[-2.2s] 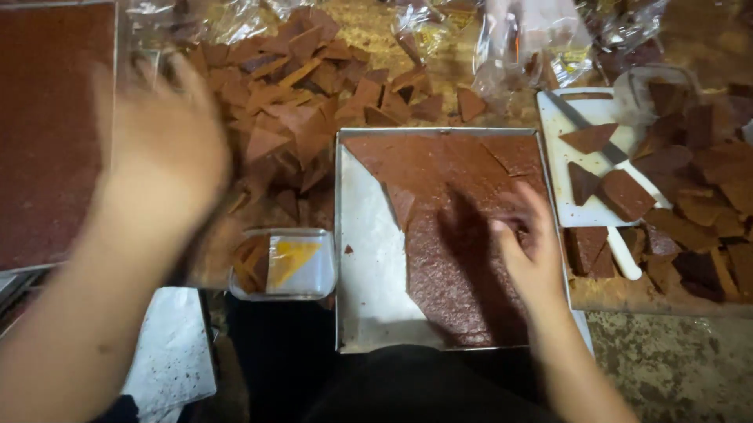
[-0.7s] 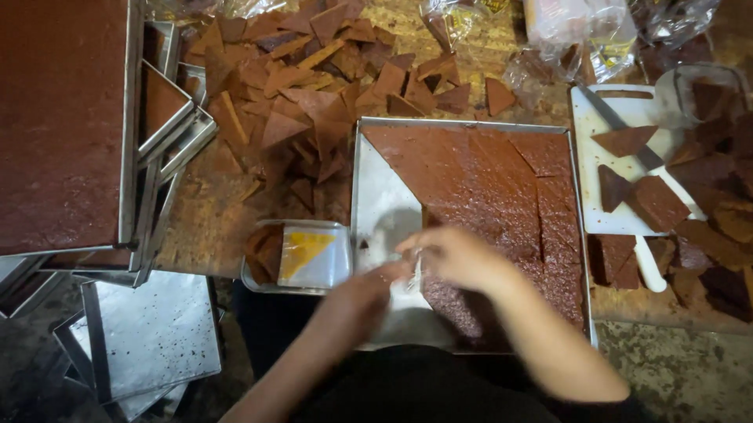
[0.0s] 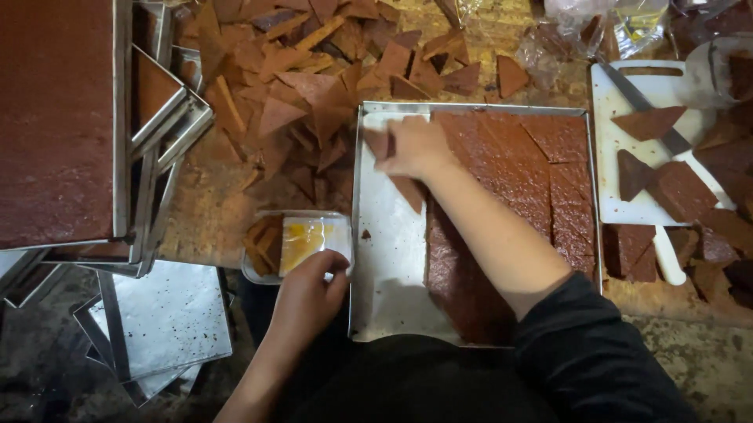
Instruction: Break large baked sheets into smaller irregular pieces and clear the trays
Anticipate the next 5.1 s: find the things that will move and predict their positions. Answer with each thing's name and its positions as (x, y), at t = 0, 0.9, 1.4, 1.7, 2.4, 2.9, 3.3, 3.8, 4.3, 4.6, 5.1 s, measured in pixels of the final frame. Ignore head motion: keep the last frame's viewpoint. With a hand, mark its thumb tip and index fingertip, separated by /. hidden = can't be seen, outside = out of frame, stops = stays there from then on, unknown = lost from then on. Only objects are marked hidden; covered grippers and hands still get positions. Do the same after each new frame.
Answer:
brown cake triangle: (394, 170) (413, 211) (397, 220) (397, 220) (397, 220) (397, 220) (397, 220) (397, 220) (397, 220) (397, 220) (390, 200)
brown cake triangle: hidden (411, 254) (415, 271) (415, 271) (448, 276) (412, 243) (417, 228) hidden hidden hidden hidden
brown cake triangle: hidden hidden hidden hidden hidden hidden hidden (396, 222) (361, 239) hidden hidden
clear plastic wrapper: hidden hidden hidden hidden (345, 248) (348, 212) (415, 224) hidden hidden hidden hidden
left hand: (344, 274)/(348, 263) (347, 283)/(367, 268) (372, 277)/(383, 238) (384, 276)/(388, 260) (358, 267)/(359, 258) (380, 277)/(402, 238) (369, 267)/(371, 242) (343, 261)/(347, 250) (399, 269)/(416, 233) (357, 259)/(348, 241) (339, 261)/(350, 241)
right hand: (374, 174)/(391, 130) (415, 182)/(418, 143) (427, 252)/(412, 235) (443, 238)/(430, 215) (420, 251)/(403, 228) (407, 258)/(411, 227) (438, 225)/(405, 203) (399, 223)/(395, 204) (401, 267)/(393, 250) (441, 218)/(428, 210) (402, 206)/(400, 187)

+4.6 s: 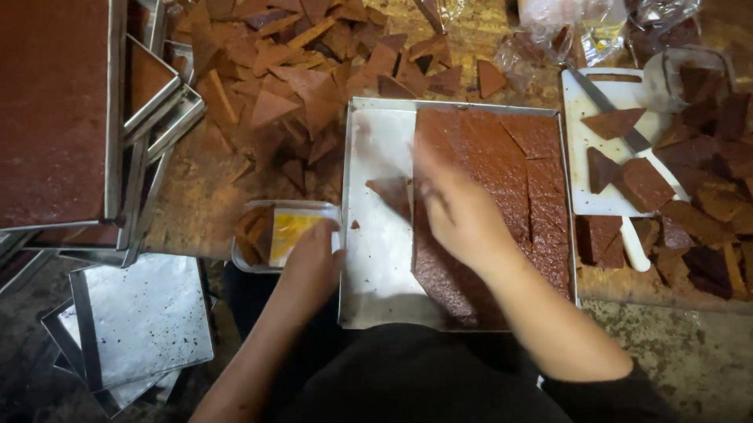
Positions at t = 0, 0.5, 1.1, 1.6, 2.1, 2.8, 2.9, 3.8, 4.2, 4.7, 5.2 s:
brown cake triangle: hidden hidden (437, 298) (443, 271) (417, 246) (380, 243) (387, 250) hidden hidden hidden hidden
brown cake triangle: hidden hidden hidden hidden hidden hidden hidden (440, 240) (440, 240) (440, 240) (410, 232)
clear plastic wrapper: hidden (328, 224) (410, 85) hidden hidden hidden hidden hidden hidden hidden hidden
clear plastic wrapper: hidden hidden hidden (337, 234) (362, 250) (378, 238) (393, 252) hidden hidden hidden hidden
left hand: (349, 250)/(341, 233) (332, 251)/(343, 231) (341, 256)/(337, 241) (343, 255)/(347, 245) (394, 260)/(414, 224) (410, 281)/(425, 261) (422, 306)/(438, 284) (346, 247)/(346, 241) (386, 263)/(398, 235) (339, 252)/(334, 249) (355, 250)/(369, 226)
right hand: (431, 204)/(418, 197) (393, 198)/(391, 180) (452, 213)/(442, 190) (442, 295)/(441, 269) (427, 264)/(422, 226) (411, 271)/(395, 254) (420, 267)/(397, 238) (465, 219)/(471, 199) (409, 270)/(392, 254) (413, 237)/(424, 216) (422, 256)/(411, 233)

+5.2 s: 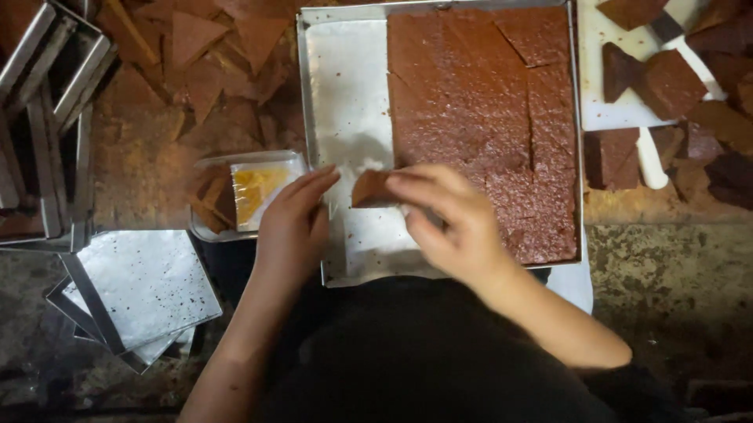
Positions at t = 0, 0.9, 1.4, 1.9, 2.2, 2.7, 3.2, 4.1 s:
brown cake triangle: hidden (409, 159) (389, 187) (407, 185) (404, 194) (400, 206) hidden hidden
clear plastic wrapper: hidden hidden (318, 189) (321, 175) (405, 185) hidden hidden hidden
left hand: (325, 206)/(338, 176) (317, 220)/(310, 212) (321, 219)/(328, 199) (370, 214)/(383, 184) (348, 222)/(343, 198) (315, 212)/(308, 208) (352, 221)/(358, 186) (309, 220)/(311, 211)
right hand: (401, 208)/(385, 182) (410, 193)/(400, 120) (405, 188)/(397, 154) (392, 231)/(379, 211) (429, 203)/(425, 185) (399, 229)/(396, 180) (378, 225)/(359, 217) (369, 108)/(377, 60)

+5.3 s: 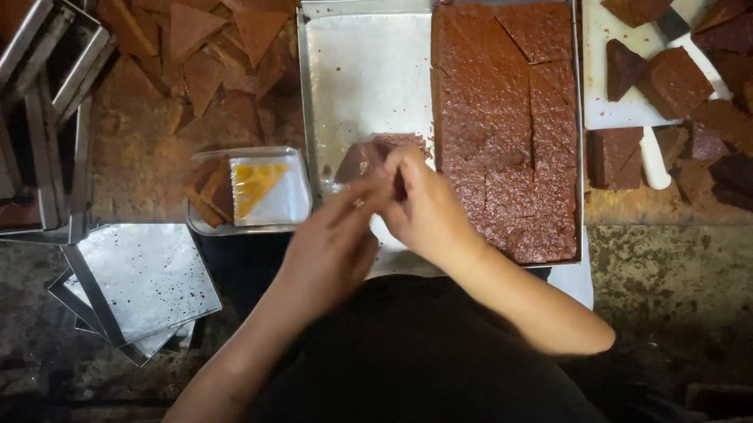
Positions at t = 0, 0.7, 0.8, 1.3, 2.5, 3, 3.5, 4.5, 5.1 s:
brown cake triangle: hidden (402, 169) (413, 154) (382, 180) hidden hidden hidden hidden hidden
brown cake piece: (400, 147) (400, 147) (400, 147) (400, 147) (362, 169) hidden hidden hidden hidden
brown cake triangle: hidden hidden hidden hidden hidden hidden (464, 23) (448, 16) (403, 112)
left hand: (367, 231)/(391, 195) (311, 215)/(315, 202) (311, 214)/(324, 194) (357, 231)/(363, 208) (373, 234)/(399, 195) (300, 204)/(304, 196) (300, 218)/(322, 188) (297, 217)/(301, 209) (317, 216)/(322, 209)
right hand: (380, 194)/(373, 164) (411, 195)/(402, 151) (417, 180)/(412, 145) (409, 183)/(385, 160) (399, 203)/(373, 189) (401, 223)/(377, 180) (417, 241)/(390, 206) (416, 36)/outside (416, 139)/(407, 90)

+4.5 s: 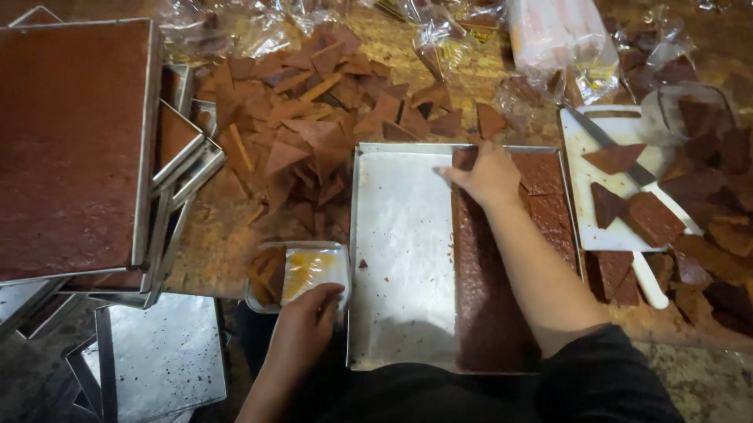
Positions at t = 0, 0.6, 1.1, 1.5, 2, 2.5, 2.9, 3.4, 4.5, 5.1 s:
brown cake triangle: (465, 161) (430, 224) (405, 271) (390, 267) (405, 286) hidden hidden hidden hidden hidden
brown cake triangle: hidden (423, 240) (378, 288) (378, 288) (378, 288) (378, 288) (371, 285) (386, 284) hidden hidden
brown cake triangle: hidden hidden hidden hidden hidden hidden hidden (474, 210) (457, 200) (417, 255)
left hand: (337, 301)/(340, 294) (354, 301)/(358, 296) (370, 309)/(374, 304) (355, 307)/(359, 303) (369, 311)/(385, 271) (363, 297)/(358, 281) (339, 292)/(343, 284) (340, 300)/(351, 265) (347, 293)/(347, 289) (347, 297)/(358, 272)
right hand: (440, 171)/(480, 148) (439, 245)/(433, 207) (403, 288)/(415, 266) (380, 287)/(385, 245) (419, 306)/(407, 278) (448, 261)/(441, 230) (368, 292)/(381, 270) (391, 298)/(384, 273) (453, 223)/(456, 192) (417, 276)/(410, 254)

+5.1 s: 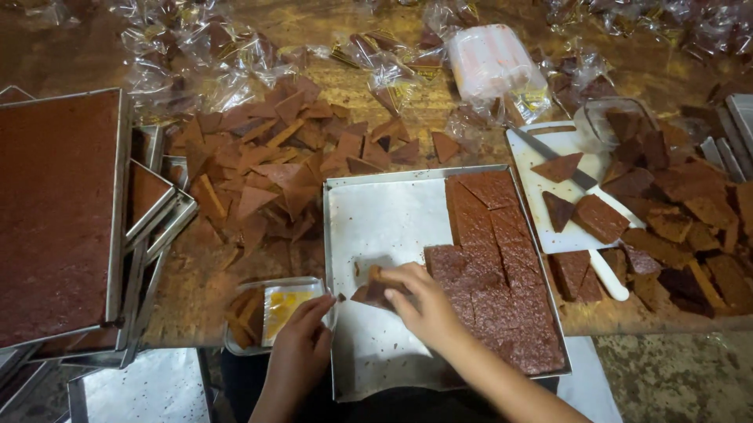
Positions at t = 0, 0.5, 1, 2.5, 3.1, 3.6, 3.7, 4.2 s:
brown cake triangle: (371, 295) (371, 295) (364, 324) hidden hidden hidden hidden hidden
brown cake triangle: hidden hidden (439, 256) (425, 261) (401, 265) hidden hidden hidden
brown cake triangle: hidden hidden hidden hidden (387, 289) (387, 289) (387, 289) (414, 261)
clear plastic wrapper: hidden hidden hidden hidden (336, 306) (381, 304) (379, 155) hidden
left hand: (325, 328)/(334, 301) (347, 324)/(348, 305) (317, 323)/(320, 312) (329, 322)/(328, 321) (341, 317)/(346, 302) (374, 338)/(388, 321) (330, 329)/(325, 306) (326, 327)/(331, 314)
right hand: (388, 298)/(379, 277) (404, 291)/(389, 260) (371, 349)/(345, 301) (417, 268)/(417, 254) (404, 283)/(406, 272) (409, 308)/(405, 323) (414, 284)/(404, 247) (403, 276)/(409, 246)

